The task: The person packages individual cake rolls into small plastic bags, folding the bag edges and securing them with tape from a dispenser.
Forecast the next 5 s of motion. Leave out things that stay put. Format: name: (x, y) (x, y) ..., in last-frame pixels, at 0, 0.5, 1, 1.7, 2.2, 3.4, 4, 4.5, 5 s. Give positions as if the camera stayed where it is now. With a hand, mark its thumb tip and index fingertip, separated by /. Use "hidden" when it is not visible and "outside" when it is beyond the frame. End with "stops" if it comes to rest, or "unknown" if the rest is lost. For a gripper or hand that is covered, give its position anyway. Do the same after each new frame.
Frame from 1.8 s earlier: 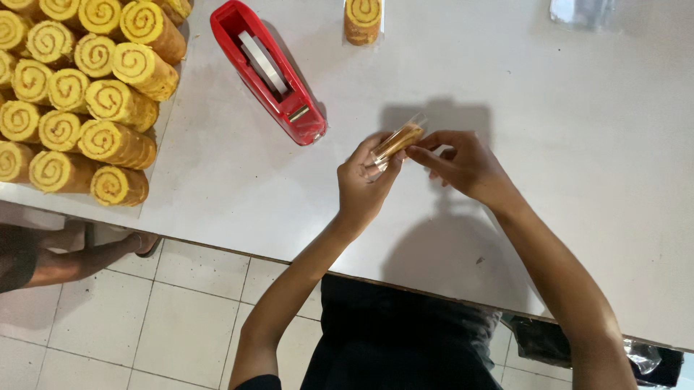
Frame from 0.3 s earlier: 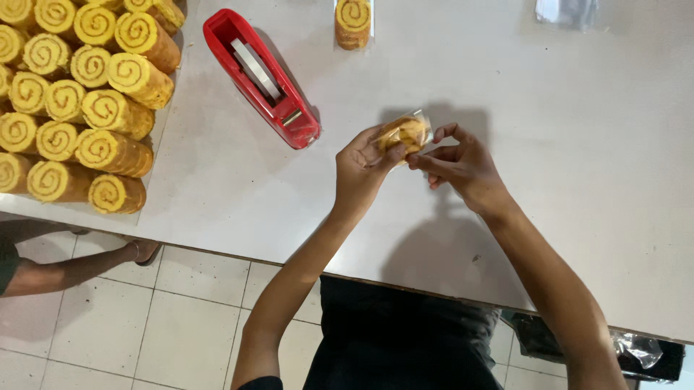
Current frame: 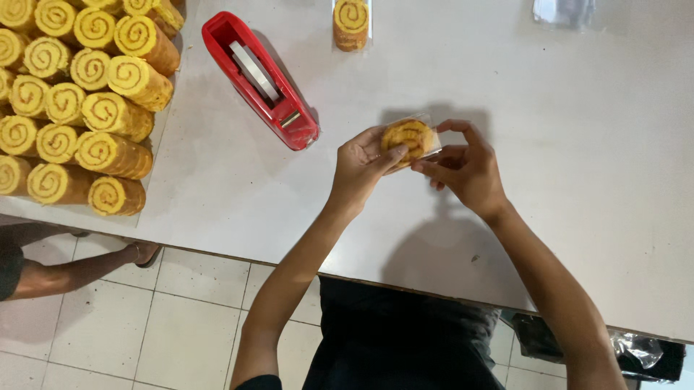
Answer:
plastic-wrapped cake roll slice: (408, 140) (424, 148) (431, 145) (428, 132) (393, 43) (349, 7) stops
left hand: (409, 143)/(402, 121) (425, 152)/(419, 128) (430, 156)/(422, 123) (414, 135)/(404, 117) (398, 126)/(392, 117) (397, 127)/(393, 121) (393, 127)/(395, 124) (384, 126)/(385, 129) (390, 121)/(391, 125)
right hand: (418, 168)/(437, 134) (430, 169)/(452, 147) (446, 151)/(444, 134) (434, 130)/(433, 122) (400, 27)/(395, 28) outside outside outside/(583, 2) outside

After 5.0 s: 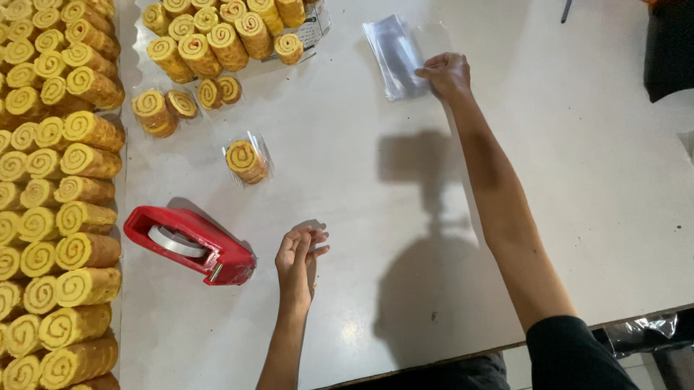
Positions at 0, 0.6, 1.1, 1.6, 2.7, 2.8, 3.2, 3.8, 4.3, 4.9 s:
clear plastic wrapper: (438, 54) (439, 65) (362, 198) (328, 247) (270, 334) (252, 356) outside outside outside outside
left hand: (306, 232)/(313, 230) (302, 227)/(311, 222) (302, 204)/(361, 184) (296, 207)/(360, 196) (240, 280)/(302, 263) (218, 311)/(279, 285) outside/(202, 383) outside outside outside
right hand: (414, 73)/(426, 67) (427, 76)/(430, 78) (387, 199)/(387, 192) (366, 239)/(371, 225) (344, 270)/(336, 262) (323, 280)/(312, 276) outside/(143, 371) outside outside outside

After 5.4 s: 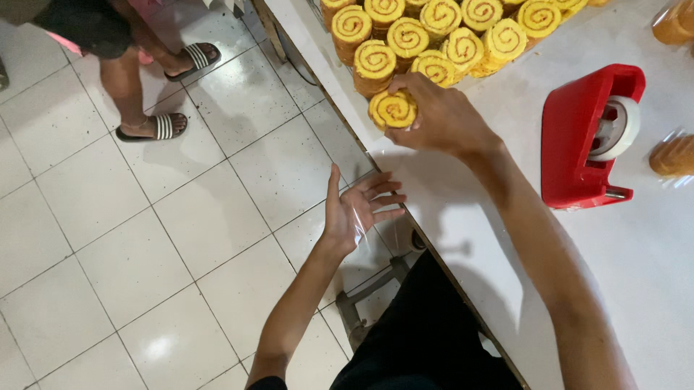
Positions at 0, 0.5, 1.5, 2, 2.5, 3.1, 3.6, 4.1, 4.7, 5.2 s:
clear plastic wrapper: (364, 211) (419, 208) (635, 321) (647, 326) (671, 335) (672, 327) (679, 316) (682, 323) outside (681, 344)
yellow cake roll slice: (394, 109) (425, 216) (661, 331) (690, 350) (684, 345) (680, 330) (683, 326) (677, 341) (687, 357) (682, 345)
left hand: (331, 163)/(393, 174) (392, 161)/(447, 189) (683, 271)/(682, 324) (691, 287)/(683, 337) outside outside outside outside outside outside
right hand: (393, 134)/(395, 90) (427, 233)/(414, 195) (632, 340)/(685, 316) (653, 353)/outside (646, 350)/outside (636, 359)/outside (647, 353)/(659, 358) (668, 344)/(683, 353) outside (688, 356)/outside

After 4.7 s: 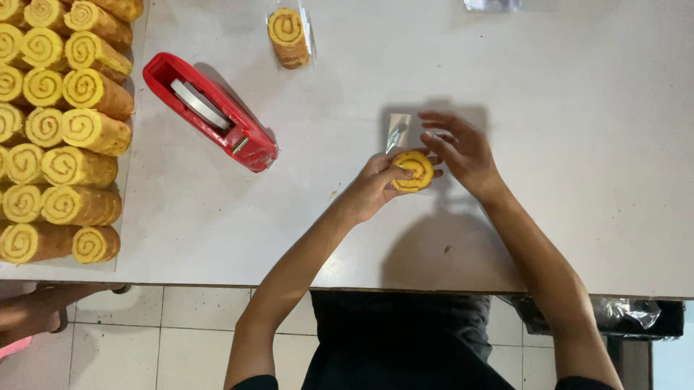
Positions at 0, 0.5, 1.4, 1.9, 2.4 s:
yellow cake roll slice: (411, 171) (404, 166) (405, 161) stops
left hand: (418, 172)/(428, 151) (411, 163)/(419, 143) (389, 160)/(411, 131) (407, 163)/(412, 132) (408, 158)/(411, 136)
right hand: (426, 135)/(429, 109) (416, 166)/(411, 161) (411, 178)/(411, 163) (414, 179)/(411, 162) (409, 181)/(407, 160)

